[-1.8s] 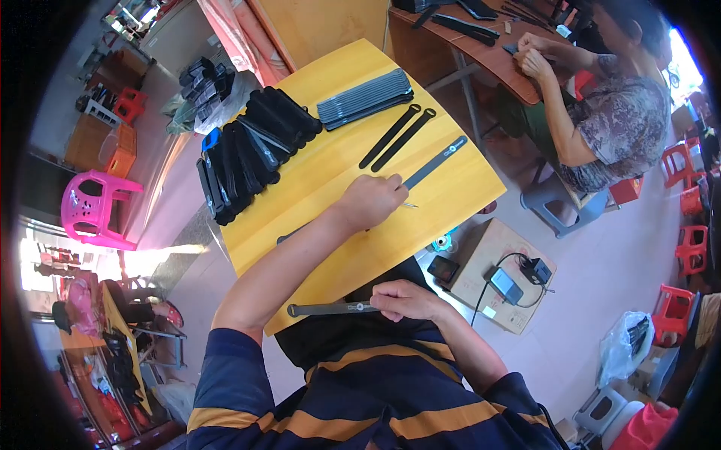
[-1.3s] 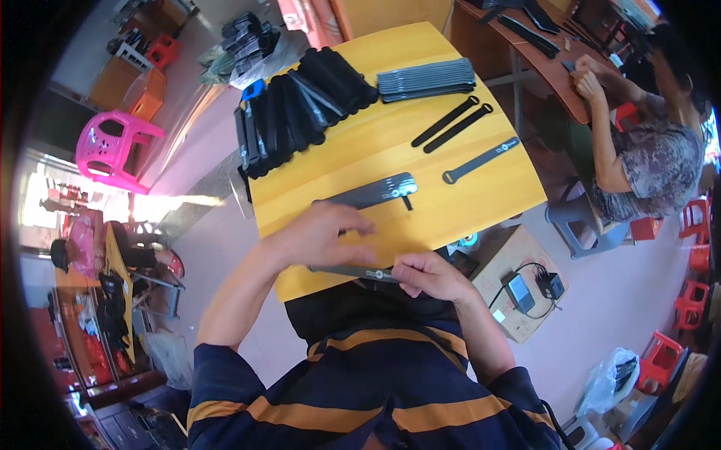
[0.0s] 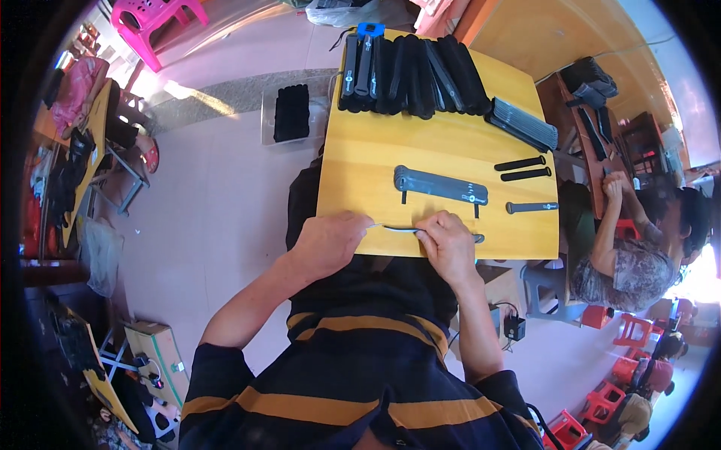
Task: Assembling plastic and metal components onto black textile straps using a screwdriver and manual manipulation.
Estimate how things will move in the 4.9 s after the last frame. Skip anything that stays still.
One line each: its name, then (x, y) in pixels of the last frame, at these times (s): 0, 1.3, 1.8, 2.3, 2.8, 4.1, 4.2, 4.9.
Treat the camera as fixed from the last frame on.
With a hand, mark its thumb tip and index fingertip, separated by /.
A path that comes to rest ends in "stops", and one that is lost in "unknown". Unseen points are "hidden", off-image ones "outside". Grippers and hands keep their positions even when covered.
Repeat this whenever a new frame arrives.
right hand: (421, 235)/(423, 228) (394, 239)/(397, 232) (394, 239)/(397, 234) (393, 237)/(398, 233) (393, 237)/(398, 233) (381, 231)/(384, 227) stops

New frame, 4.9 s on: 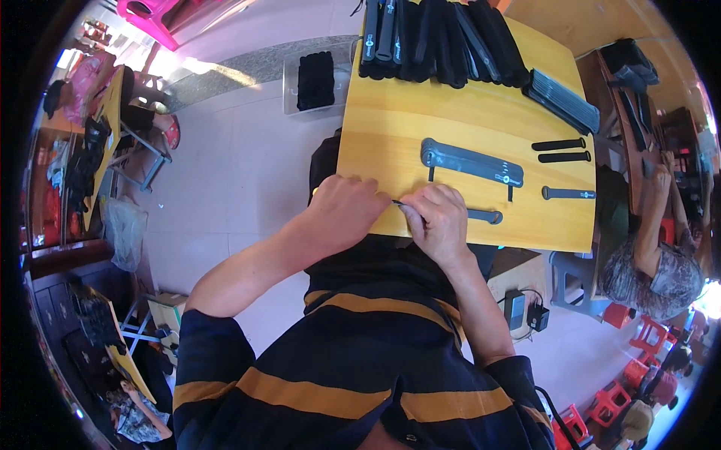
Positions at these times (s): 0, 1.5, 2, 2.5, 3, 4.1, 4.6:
grey-black strap with white logo: (451, 210) hidden (455, 213) (455, 212) (454, 210) (492, 203) (481, 189)
long black strap with buckle: (451, 211) hidden (455, 215) (455, 213) (454, 211) (492, 204) (482, 190)
left hand: (366, 210)/(376, 201) (371, 213)/(383, 202) (374, 213)/(384, 203) (378, 211)/(382, 206) (374, 206)/(382, 201) (430, 233)/(446, 233) (429, 234)/(446, 232)

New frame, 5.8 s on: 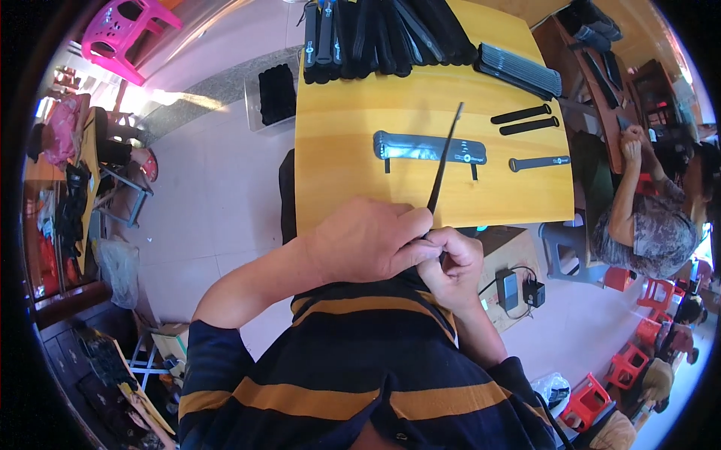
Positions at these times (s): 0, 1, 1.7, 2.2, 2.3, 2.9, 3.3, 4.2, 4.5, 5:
yellow-handled screwdriver: hidden hidden (230, 226) (199, 219) (208, 214) (224, 219) (234, 212) hidden hidden (364, 97)
grey-black strap with white logo: (442, 169) (407, 215) (270, 182) (216, 173) (238, 153) (268, 167) (279, 159) (417, 235) (447, 235) (451, 227)
long black strap with buckle: (443, 170) (408, 215) (533, 261) (569, 208) (579, 210) (554, 199) (528, 195) (540, 186) stops
left hand: (429, 254)/(407, 234) (402, 278)/(374, 278) (203, 184)/(219, 186) (177, 168)/(184, 191) (182, 156)/(188, 183) (208, 160)/(212, 189) (224, 152)/(227, 181) (424, 251)/(410, 267) (364, 173)/(362, 181) (360, 106)/(361, 94)
right hand: (416, 252)/(422, 248) (409, 280)/(424, 281) (582, 278)/(571, 280) (593, 264)/(585, 266) (592, 258)/(584, 261) (551, 246)/(550, 244) (519, 240)/(520, 243) (402, 245)/(410, 205) (474, 226)/(440, 207) (497, 217)/(475, 213)

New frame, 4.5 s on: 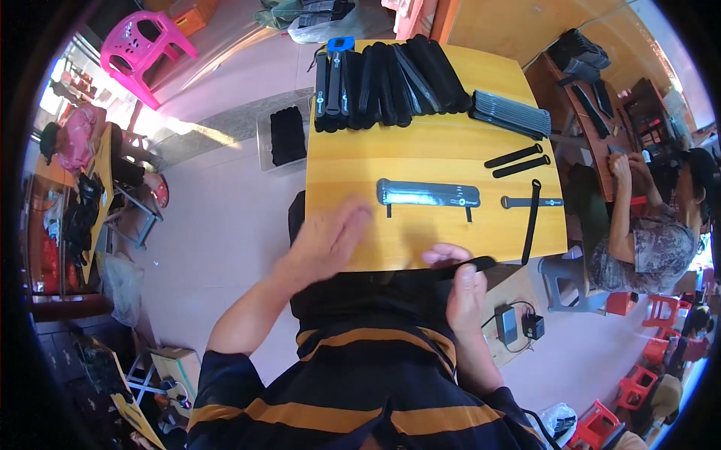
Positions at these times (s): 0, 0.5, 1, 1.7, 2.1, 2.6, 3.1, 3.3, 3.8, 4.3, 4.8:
yellow-handled screwdriver: hidden (368, 147) (347, 138) stops
grey-black strap with white logo: (442, 272) (447, 266) (437, 251) (424, 250) (424, 225) (427, 215) stops
left hand: (368, 218)/(366, 225) (364, 154)/(366, 143) (391, 262)/(397, 254) (372, 248)/(386, 238) (366, 224)/(374, 217) (369, 214)/(365, 222) (374, 211)/(369, 218) stops
right hand: (466, 263)/(436, 248) (489, 254)/(470, 253) (484, 241)/(463, 237) (491, 248)/(459, 247) (468, 235)/(462, 225) (475, 217)/(474, 221) (476, 214)/(478, 217) stops

